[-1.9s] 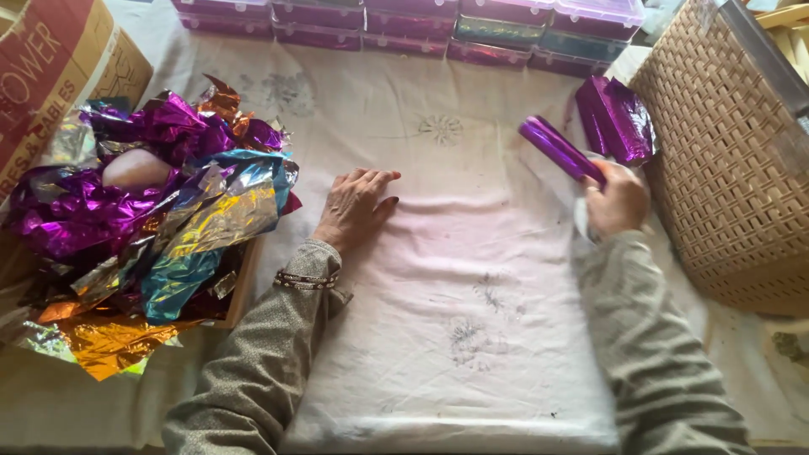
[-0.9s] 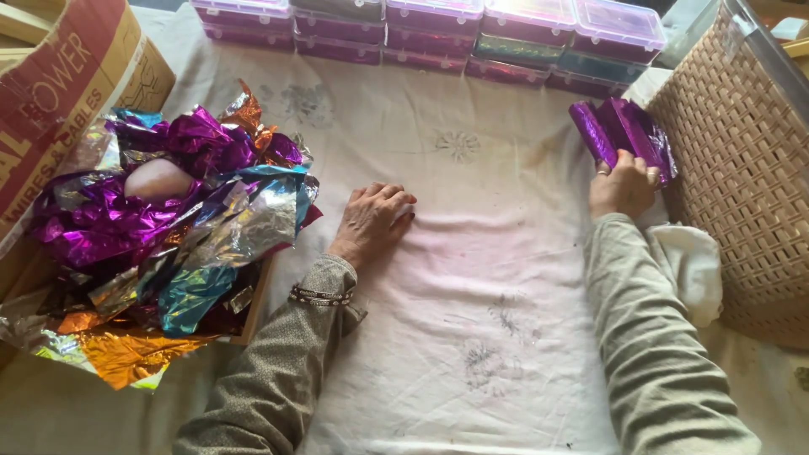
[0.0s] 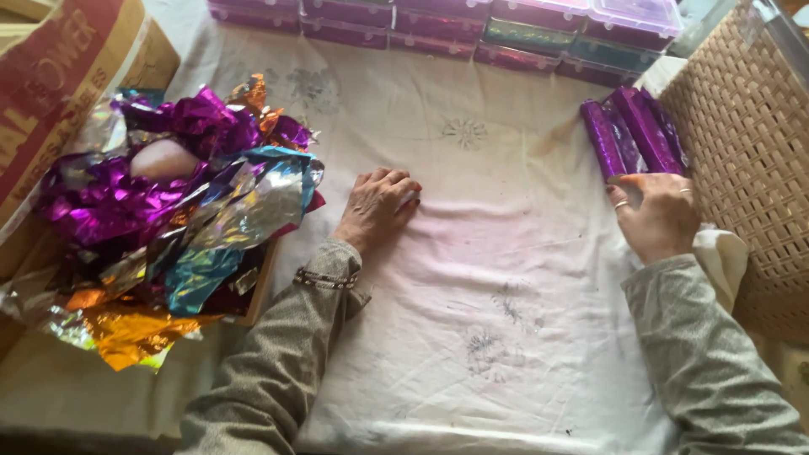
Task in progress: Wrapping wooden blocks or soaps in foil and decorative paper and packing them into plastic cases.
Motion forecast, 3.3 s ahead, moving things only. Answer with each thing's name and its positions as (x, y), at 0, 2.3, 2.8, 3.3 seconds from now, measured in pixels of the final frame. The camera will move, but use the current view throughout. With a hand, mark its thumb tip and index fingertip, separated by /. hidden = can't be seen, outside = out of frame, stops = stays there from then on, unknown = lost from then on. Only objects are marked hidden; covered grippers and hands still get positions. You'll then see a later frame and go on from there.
right hand: (607, 192)/(622, 185) (531, 201)/(533, 184) (529, 203)/(531, 186) (529, 207)/(533, 189)

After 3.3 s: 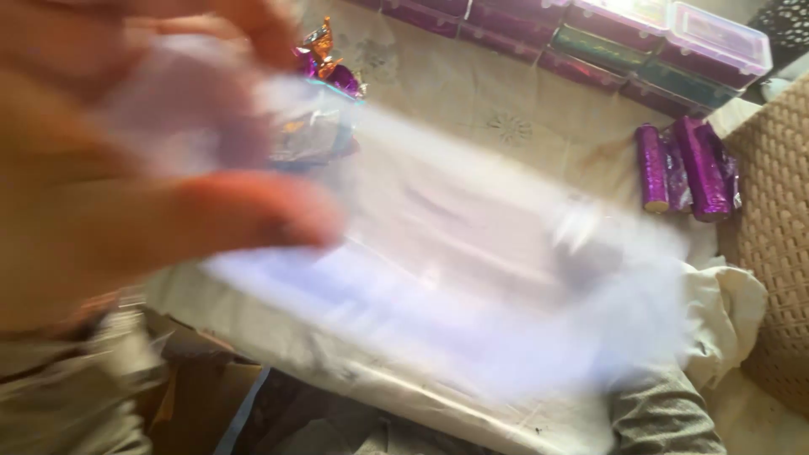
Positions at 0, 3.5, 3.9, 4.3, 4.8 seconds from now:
clear hinged plastic case: (417, 240) (474, 151) (474, 151) (474, 151) (493, 120)

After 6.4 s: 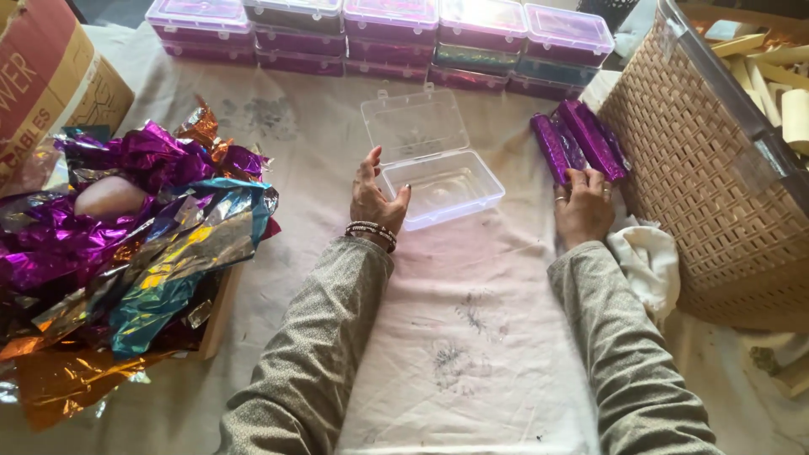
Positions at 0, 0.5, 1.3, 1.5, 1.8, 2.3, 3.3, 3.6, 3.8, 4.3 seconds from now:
purple foil-wrapped roll: (552, 152) (553, 149) (548, 155) (550, 155) (551, 153) (540, 160) (505, 160) (467, 214) (463, 212) (457, 202)
left hand: (405, 188)/(374, 145) (406, 204)/(376, 163) (414, 213)/(403, 185) (433, 225)/(433, 205) (413, 225)/(430, 214) (421, 225)/(427, 217) (434, 219)/(390, 162) (440, 235)/(419, 177) (436, 228)/(436, 202) (424, 209)/(422, 193)
right hand: (559, 186)/(569, 170) (561, 186)/(573, 170) (567, 184)/(571, 176) (565, 182)/(570, 174) (554, 188)/(571, 174) (559, 183)/(563, 177) (561, 177)/(546, 172) (525, 201)/(509, 198) (517, 199)/(502, 197) (507, 215)/(496, 184)

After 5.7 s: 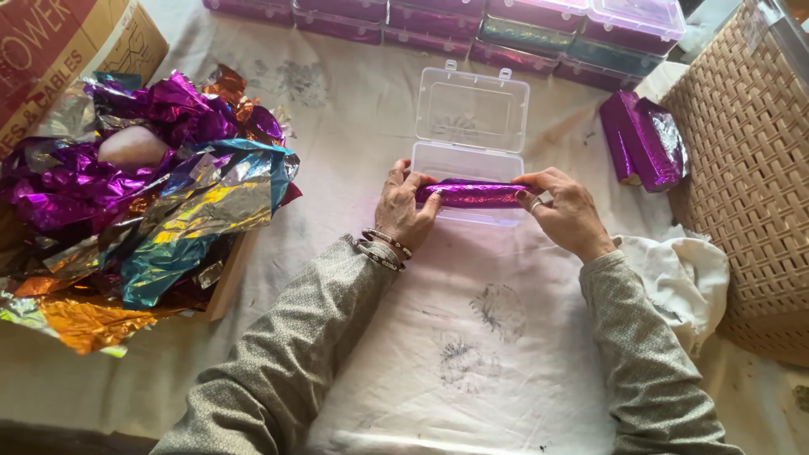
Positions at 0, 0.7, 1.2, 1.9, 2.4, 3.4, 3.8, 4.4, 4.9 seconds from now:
purple foil-wrapped roll: (648, 140) (648, 140) (648, 140) (648, 140) (644, 138) (568, 172) (577, 173) stops
left hand: (435, 197)/(429, 183) (430, 199)/(426, 187) (433, 200)/(427, 190) (429, 182)/(413, 158) (426, 182)/(412, 158) (426, 183)/(413, 161) (424, 182)/(411, 157) stops
right hand: (518, 194)/(515, 182) (508, 209)/(507, 195) (510, 217)/(508, 207) (641, 175)/(665, 152) (638, 168)/(665, 152) (600, 203)/(606, 191) (611, 199)/(616, 191) (606, 198)/(608, 188) (589, 208)/(611, 189)

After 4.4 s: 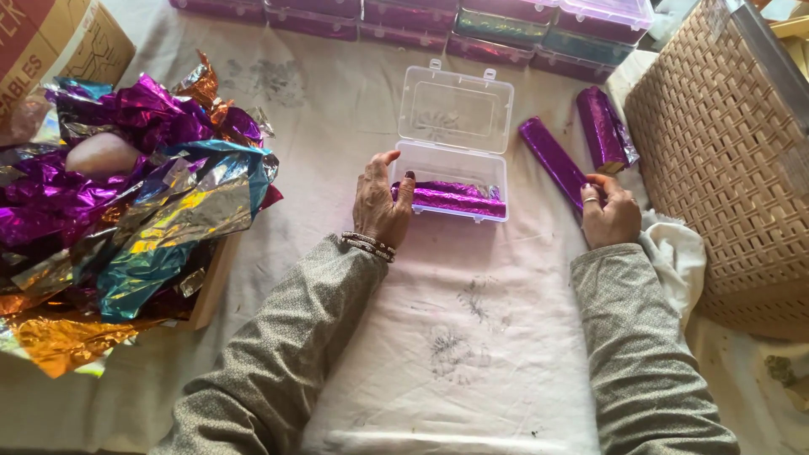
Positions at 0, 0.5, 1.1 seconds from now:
purple foil-wrapped roll: (556, 166) (562, 166) (513, 199)
left hand: (409, 178)/(393, 153) (410, 177)/(396, 149) (447, 203)/(413, 145)
right hand: (587, 189)/(589, 178) (571, 199)/(591, 179) (564, 202)/(547, 194)

